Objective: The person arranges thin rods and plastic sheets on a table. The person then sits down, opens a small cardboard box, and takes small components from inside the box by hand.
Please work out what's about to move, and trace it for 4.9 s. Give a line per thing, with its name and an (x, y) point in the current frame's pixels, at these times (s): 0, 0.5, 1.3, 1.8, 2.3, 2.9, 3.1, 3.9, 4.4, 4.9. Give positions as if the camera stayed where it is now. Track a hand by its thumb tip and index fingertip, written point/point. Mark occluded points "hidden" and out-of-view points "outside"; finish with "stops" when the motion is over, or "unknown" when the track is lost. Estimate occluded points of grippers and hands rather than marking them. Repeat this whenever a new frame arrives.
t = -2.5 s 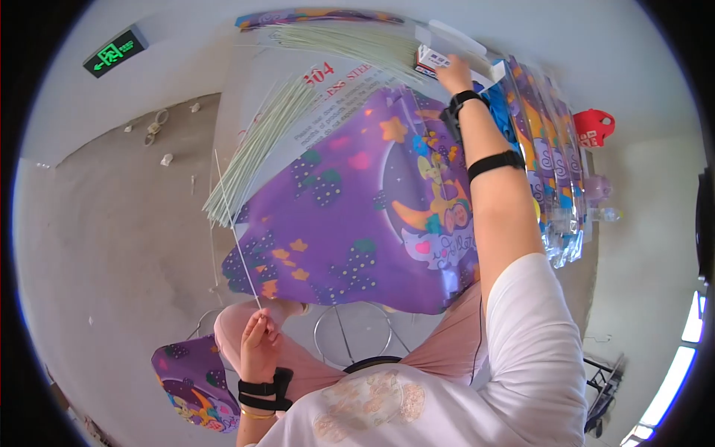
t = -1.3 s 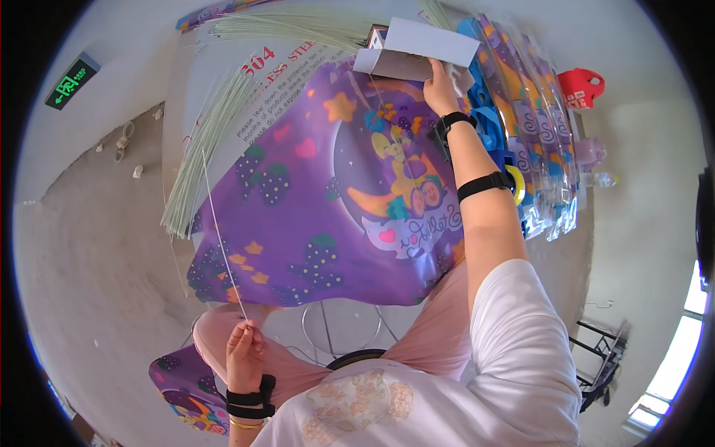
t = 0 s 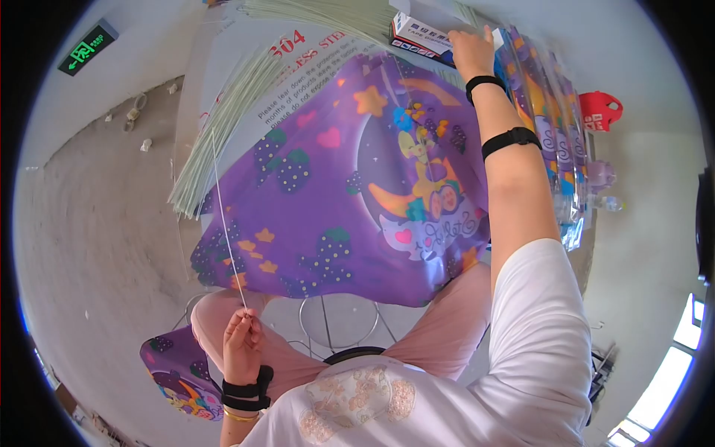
small white cardboard box: (438, 40) (379, 148) (344, 417) (345, 407) (348, 374) (349, 370) (347, 371) (346, 366) (317, 354) (303, 385)
thin white rod: (225, 220) (138, 290) (314, 403) (467, 419) outside outside outside (443, 408) (364, 377) (292, 363)
left hand: (246, 318)/(251, 314) (248, 357)/(259, 340) (315, 429)/(307, 418) outside outside outside outside (315, 435)/(297, 438) (277, 409)/(261, 413) (254, 399)/(242, 402)
right hand: (460, 41)/(453, 41) (450, 195)/(445, 190) (401, 420)/(385, 424) (387, 376)/(377, 368) (374, 307)/(368, 288) (360, 302)/(360, 289) (360, 305)/(356, 294) (378, 328)/(373, 312) (363, 313)/(359, 307) (360, 363)/(348, 355)

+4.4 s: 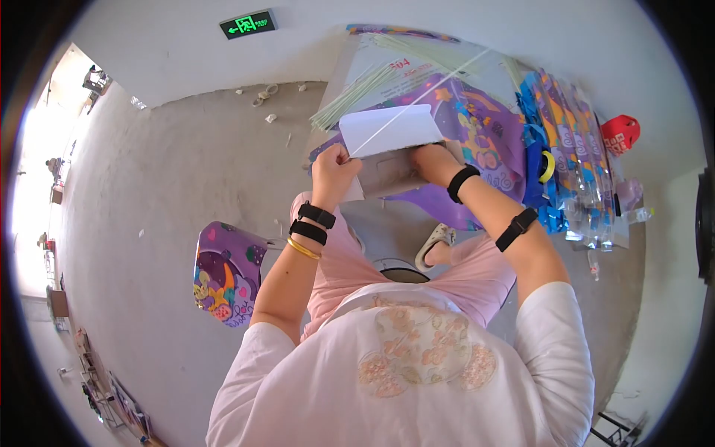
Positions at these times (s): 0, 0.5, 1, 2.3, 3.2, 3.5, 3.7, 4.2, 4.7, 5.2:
small white cardboard box: (391, 154) (383, 142) (363, 129) (358, 128) (376, 145) (387, 145) (389, 137) (402, 137) (401, 131) (402, 118)
thin white rod: (419, 98) (395, 86) (354, 80) (367, 100) (449, 142) (457, 150) (459, 142) (477, 145) (472, 136) (475, 120)
pinch of small beige connectors: hidden (413, 140) (437, 67) (412, 52) hidden hidden hidden hidden hidden hidden
left hand: (354, 163)/(341, 166) (345, 151)/(333, 157) (328, 145)/(323, 150) (323, 144)/(321, 146) (349, 165)/(337, 166) (354, 157)/(342, 155) (356, 149)/(344, 149) (372, 150)/(360, 149) (369, 142)/(357, 141) (366, 132)/(352, 135)
right hand: (421, 164)/(420, 165) (417, 139)/(411, 136) (438, 66)/(435, 65) (411, 52)/(412, 52) (407, 160)/(395, 153) (415, 160)/(407, 152) (429, 157)/(418, 147) (423, 150)/(410, 138) (429, 153)/(416, 149) (443, 133)/(428, 127)

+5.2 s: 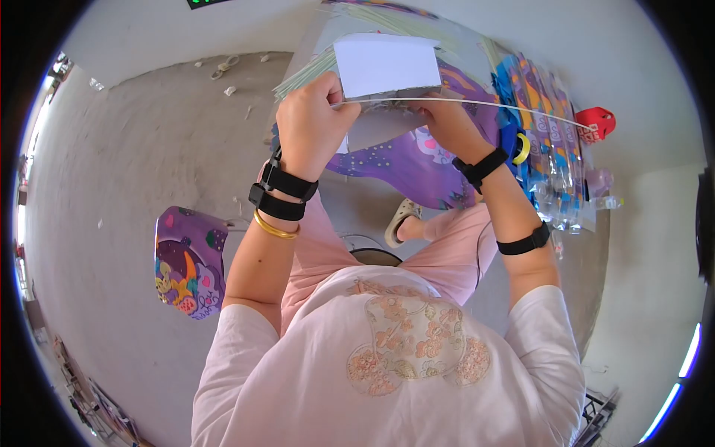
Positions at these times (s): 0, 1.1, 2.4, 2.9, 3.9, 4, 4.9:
small white cardboard box: (387, 92) (396, 85) (397, 120) (401, 128) (397, 123) (398, 123) (390, 107)
thin white rod: (475, 103) (323, 42) (357, 65) (365, 66) (368, 65) (366, 61) (356, 55)
left hand: (348, 106)/(332, 108) (346, 109)/(334, 101) (385, 153)/(355, 118) (387, 159)/(358, 123) (386, 148)/(354, 118) (386, 147)/(355, 117) (380, 131)/(345, 107)
right hand: (427, 111)/(411, 103) (440, 129)/(442, 132) (381, 177)/(378, 166) (384, 185)/(381, 179) (377, 172)/(379, 171) (375, 171)/(374, 170) (393, 151)/(390, 152)

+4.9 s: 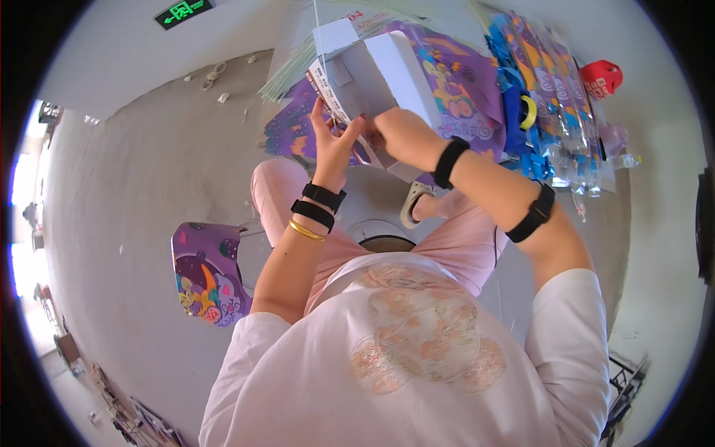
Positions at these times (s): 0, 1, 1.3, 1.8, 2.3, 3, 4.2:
small white cardboard box: (369, 92) (323, 94) (317, 89) (317, 92) (317, 94) (346, 137) (350, 142)
thin white rod: (321, 45) (250, 45) (245, 62) (245, 82) (255, 75) (295, 102) (270, 114)
pinch of small beige connectors: hidden (397, 26) (385, 13) (370, 21) hidden hidden hidden
left hand: (361, 119)/(323, 100) (313, 111)/(292, 103) (306, 101)/(293, 95) (303, 101)/(298, 106) (290, 102)/(303, 104) (325, 155)/(330, 149) (330, 159)/(331, 151)
right hand: (379, 138)/(378, 139) (403, 24)/(395, 24) (386, 11)/(382, 12) (376, 19)/(374, 20) (370, 0)/(377, 1) (368, 157)/(354, 159) (435, 153)/(419, 153)

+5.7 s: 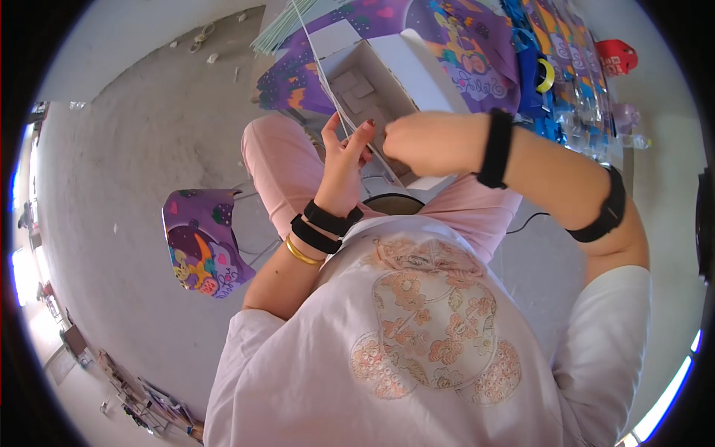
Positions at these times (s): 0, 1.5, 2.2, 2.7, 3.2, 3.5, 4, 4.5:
small white cardboard box: (380, 101) (360, 15) (391, 35) (392, 40) (384, 41) (382, 50) (383, 54) (369, 50)
thin white rod: (316, 61) (192, 44) (222, 58) (232, 50) (230, 56) (236, 57) (255, 44) (261, 47)
left hand: (367, 124)/(344, 117) (359, 52)/(370, 35) (423, 97)/(380, 57) (418, 101)/(375, 64) (408, 103)/(369, 69) (397, 102)/(360, 72) (398, 105)/(358, 76) (385, 95)/(341, 75)
right hand: (416, 161)/(408, 158) (496, 98)/(478, 40) (427, 76)/(425, 53) (419, 81)/(409, 68) (411, 82)/(397, 71) (400, 100)/(392, 91) (394, 108)/(389, 99) (389, 97)/(386, 92)

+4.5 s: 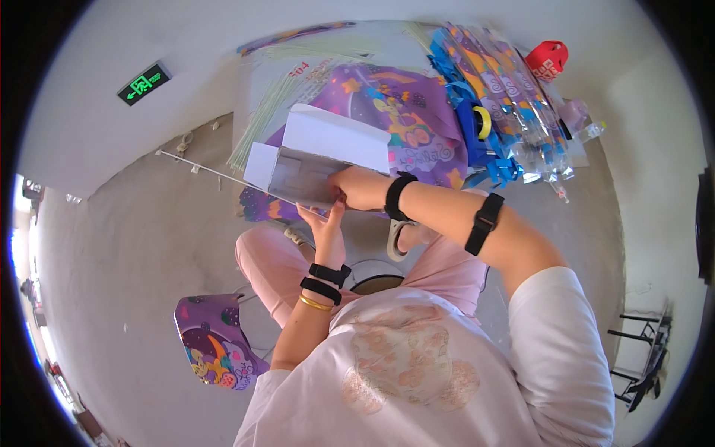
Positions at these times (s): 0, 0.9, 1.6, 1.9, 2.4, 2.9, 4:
small white cardboard box: (318, 165) (308, 149) (307, 142) (310, 144) (308, 143) (288, 157) (333, 171)
thin white rod: (235, 179) (215, 164) hidden hidden hidden (186, 175) (223, 178)
pinch of small beige connectors: hidden (394, 97) (432, 70) (428, 72) hidden hidden hidden
left hand: (338, 202)/(302, 191) (316, 176)/(303, 174) (306, 154)/(307, 155) (307, 154)/(313, 155) (308, 160)/(310, 160) (297, 184)/(295, 172) (342, 208)/(329, 192)
right hand: (343, 202)/(340, 197) (399, 92)/(393, 88) (429, 66)/(431, 67) (430, 71)/(430, 70) (424, 53)/(426, 54) (367, 88)/(359, 83) (404, 198)/(398, 172)

